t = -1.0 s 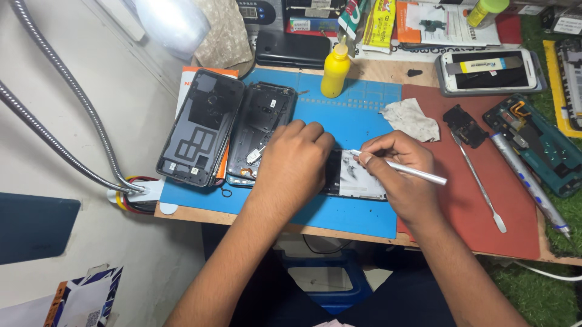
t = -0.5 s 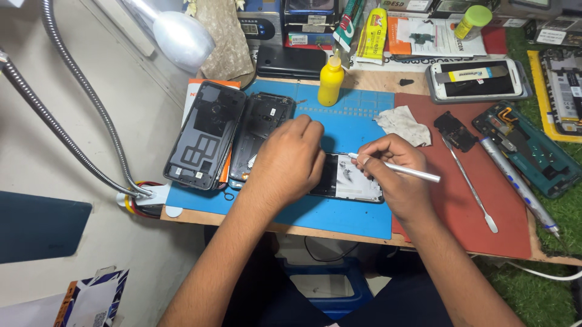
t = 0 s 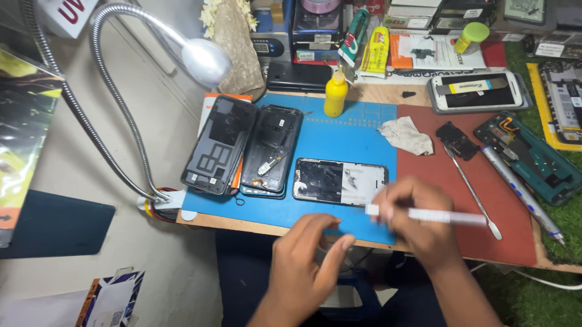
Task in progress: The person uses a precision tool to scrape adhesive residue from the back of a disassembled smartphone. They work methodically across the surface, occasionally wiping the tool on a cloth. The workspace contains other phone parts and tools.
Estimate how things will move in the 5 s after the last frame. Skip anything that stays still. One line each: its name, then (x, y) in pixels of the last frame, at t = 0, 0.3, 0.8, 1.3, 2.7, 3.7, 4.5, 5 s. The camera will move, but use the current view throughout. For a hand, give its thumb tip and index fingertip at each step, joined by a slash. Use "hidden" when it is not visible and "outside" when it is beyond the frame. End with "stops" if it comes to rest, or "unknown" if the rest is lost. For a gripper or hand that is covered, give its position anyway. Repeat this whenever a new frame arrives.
silver precision knife: (426, 215) (421, 273) (451, 201) (438, 199) stops
white wiping cloth: (406, 136) (406, 136) (406, 136) (403, 132) (398, 242) (383, 276) (369, 296) (367, 296)
left hand: (348, 238)/(336, 225) (343, 266)/(345, 275) (335, 182)/(310, 156) (365, 147)/(350, 128) (358, 226)/(368, 234) (367, 285)/(371, 281) (360, 287)/(358, 278) (352, 279)/(352, 270)
right hand: (389, 209)/(390, 212) (392, 263)/(390, 265) (464, 199)/(448, 184) (405, 127)/(402, 113) (434, 230)/(429, 218) (388, 285)/(376, 254) (384, 282)/(371, 276) (376, 288)/(365, 285)

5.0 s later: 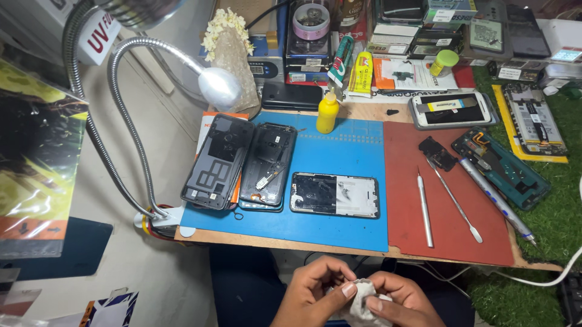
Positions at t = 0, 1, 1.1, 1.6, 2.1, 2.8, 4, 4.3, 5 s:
white wiping cloth: (366, 303) (369, 301) (364, 299) (357, 299) (361, 306) (365, 309) (391, 285) (390, 275) (384, 284)
small yellow squeeze bottle: (327, 113) (327, 113) (327, 113) (327, 113) (327, 113) (327, 113) (327, 113) (332, 110) (333, 256)
left hand: (352, 287)/(351, 279) (362, 268)/(359, 270) (356, 263)/(353, 266) (343, 261)/(341, 262) (351, 273)/(356, 277) (357, 302)/(350, 302) (341, 147)/(314, 125) (347, 120)/(319, 108) (347, 273)/(334, 247)
right hand: (374, 296)/(362, 294) (371, 294)/(363, 286) (368, 294)/(362, 287) (365, 303)/(354, 290) (371, 293)/(361, 297) (376, 290)/(373, 302) (421, 269)/(398, 254) (425, 258)/(405, 245) (409, 265)/(395, 253)

